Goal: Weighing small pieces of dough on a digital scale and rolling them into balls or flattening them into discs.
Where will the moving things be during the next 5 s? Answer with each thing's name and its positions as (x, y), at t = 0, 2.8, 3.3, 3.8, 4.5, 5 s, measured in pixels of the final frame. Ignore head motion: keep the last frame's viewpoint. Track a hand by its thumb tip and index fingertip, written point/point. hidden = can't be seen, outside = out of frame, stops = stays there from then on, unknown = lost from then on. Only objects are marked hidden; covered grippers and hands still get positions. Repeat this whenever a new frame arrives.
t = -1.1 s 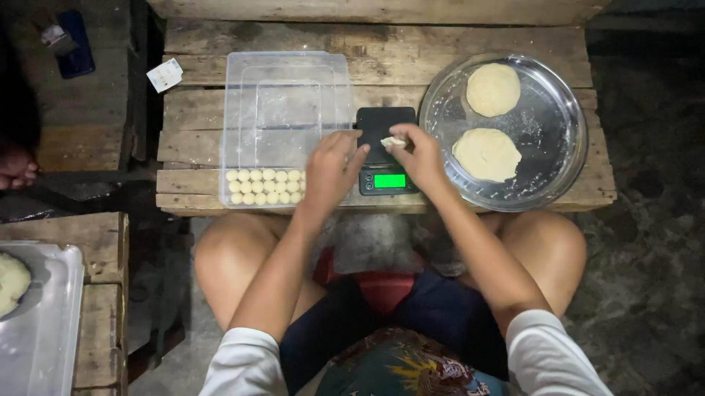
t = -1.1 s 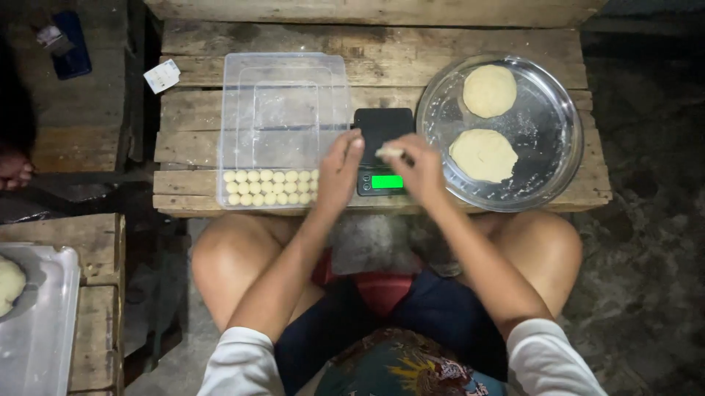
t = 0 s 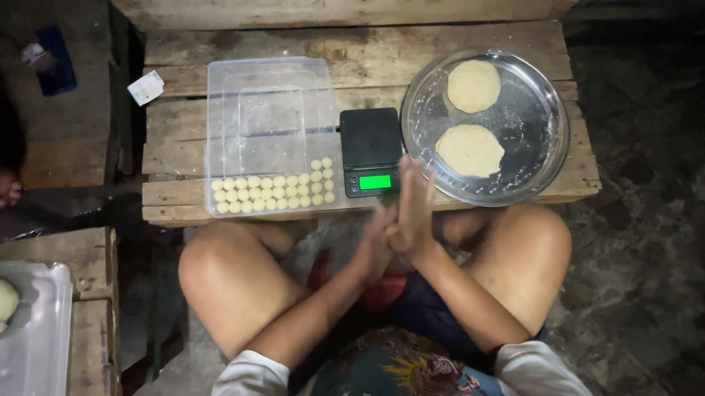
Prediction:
left hand: (387, 192)/(402, 193) (370, 194)/(408, 191) (366, 190)/(389, 184) (372, 186)/(395, 183) (364, 180)/(380, 189) (349, 191)/(362, 184)
right hand: (372, 236)/(400, 179) (379, 231)/(387, 176) (346, 261)/(349, 212) (338, 255)/(331, 207) (344, 240)/(357, 208) (356, 252)/(358, 182)

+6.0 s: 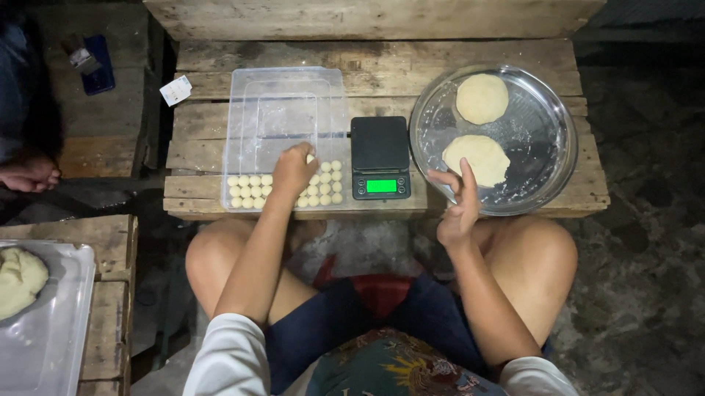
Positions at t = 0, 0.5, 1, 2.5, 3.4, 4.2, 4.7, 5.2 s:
small ragged dough piece: hidden hidden hidden hidden hidden hidden (487, 190) (541, 178)
left hand: (315, 162)/(314, 156) (311, 163)/(317, 163) (316, 182)/(316, 163) (349, 180)/(346, 186) (344, 182)/(345, 184) (484, 204)/(499, 153) (485, 189)/(496, 156) (482, 186)/(498, 153)
right hand: (460, 217)/(466, 159) (459, 217)/(464, 161) (465, 199)/(477, 156) (474, 166)/(479, 162) (483, 190)/(493, 181) (488, 187)/(493, 173) (488, 194)/(488, 188) (544, 181)/(540, 174)

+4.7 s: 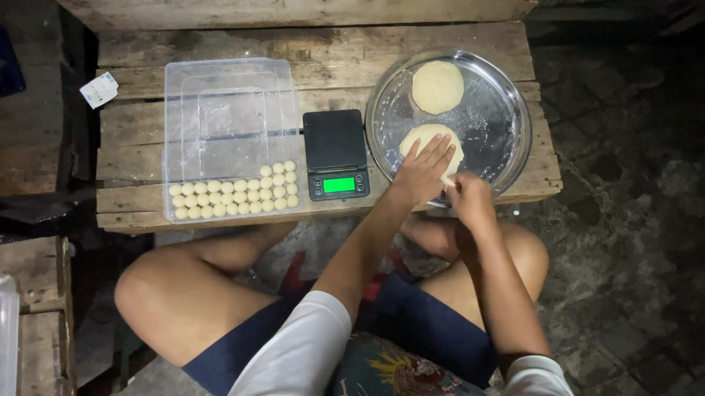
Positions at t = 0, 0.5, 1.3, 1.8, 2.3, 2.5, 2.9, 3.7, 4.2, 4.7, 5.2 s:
small ragged dough piece: (448, 180) (498, 167) (411, 170) (384, 174) (342, 143) (343, 152) stops
left hand: (445, 180)/(455, 146) (442, 177)/(456, 143) (417, 172)/(416, 172) (393, 179)/(390, 167) (342, 141)/(341, 140) (339, 141)/(331, 124) (357, 247)/(351, 254) (341, 249)/(347, 241) (339, 247)/(344, 239) (340, 254)/(347, 243) (339, 255)/(345, 243)
right hand: (448, 185)/(448, 179) (500, 172)/(497, 164) (414, 181)/(425, 162) (389, 177)/(389, 171) (410, 168)/(436, 137) (415, 164)/(439, 135) (445, 185)/(461, 180) (456, 179)/(456, 174) (470, 174)/(468, 177) (465, 155)/(460, 153) (430, 156)/(421, 150)

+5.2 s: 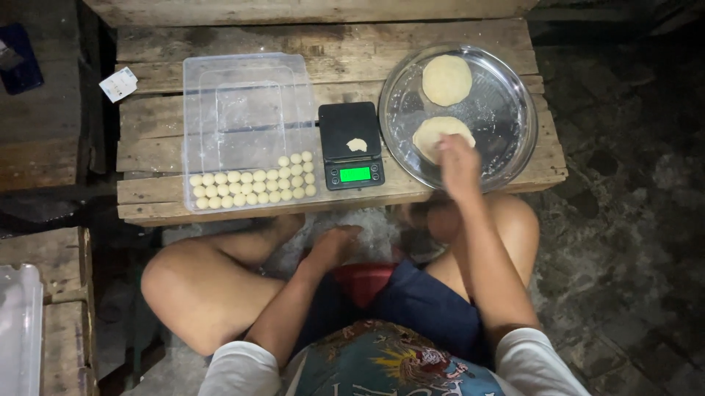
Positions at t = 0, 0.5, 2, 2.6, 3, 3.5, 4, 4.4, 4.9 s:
left hand: (355, 243)/(361, 232) (351, 240)/(361, 231) (353, 249)/(351, 238) (349, 246)/(347, 234) (349, 247)/(347, 237) (347, 247)/(347, 236) (344, 247)/(349, 236) (346, 247)/(349, 237) (350, 251)/(345, 243)
right hand: (445, 143)/(436, 138) (363, 140)/(365, 144) (462, 174)/(471, 172) (467, 167)/(473, 169) (471, 154)/(469, 157) (454, 141)/(446, 140) (361, 137)/(363, 145) (365, 121)/(378, 135) (479, 159)/(484, 147)

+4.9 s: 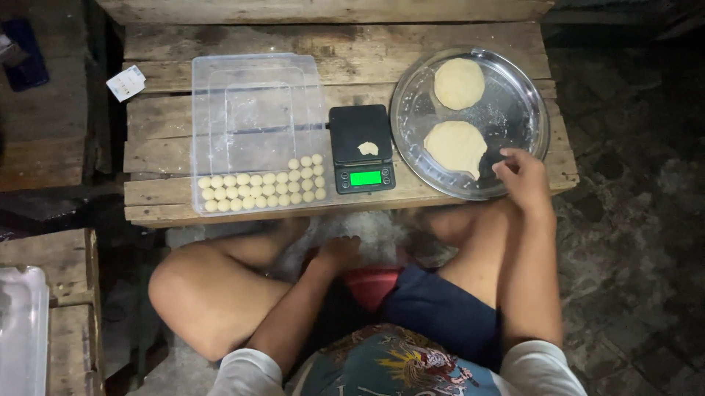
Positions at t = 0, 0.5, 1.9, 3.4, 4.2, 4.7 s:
right hand: (494, 166)/(498, 154) (478, 172)/(487, 174) (441, 146)/(444, 134) (516, 147)/(521, 138) (390, 154)/(389, 137) (366, 162)/(366, 150)

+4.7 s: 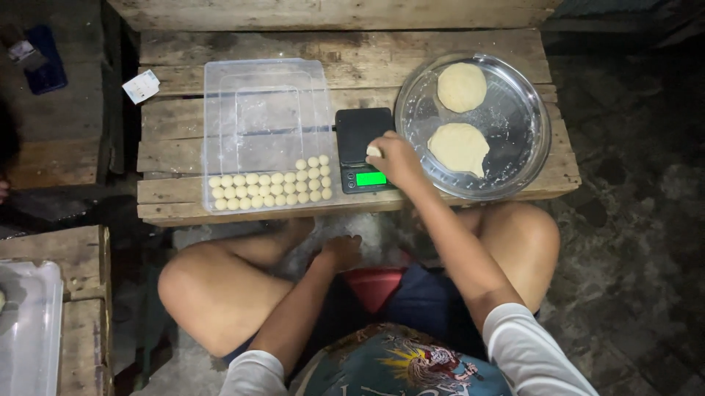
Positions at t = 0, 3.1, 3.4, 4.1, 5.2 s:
left hand: (360, 254)/(355, 246) (432, 261)/(437, 235) (406, 258)/(405, 248) (396, 242)/(407, 250) (371, 242)/(375, 234)
right hand: (371, 160)/(371, 148) (441, 268)/(452, 241) (392, 242)/(403, 214) (369, 249)/(385, 223) (354, 257)/(377, 228)

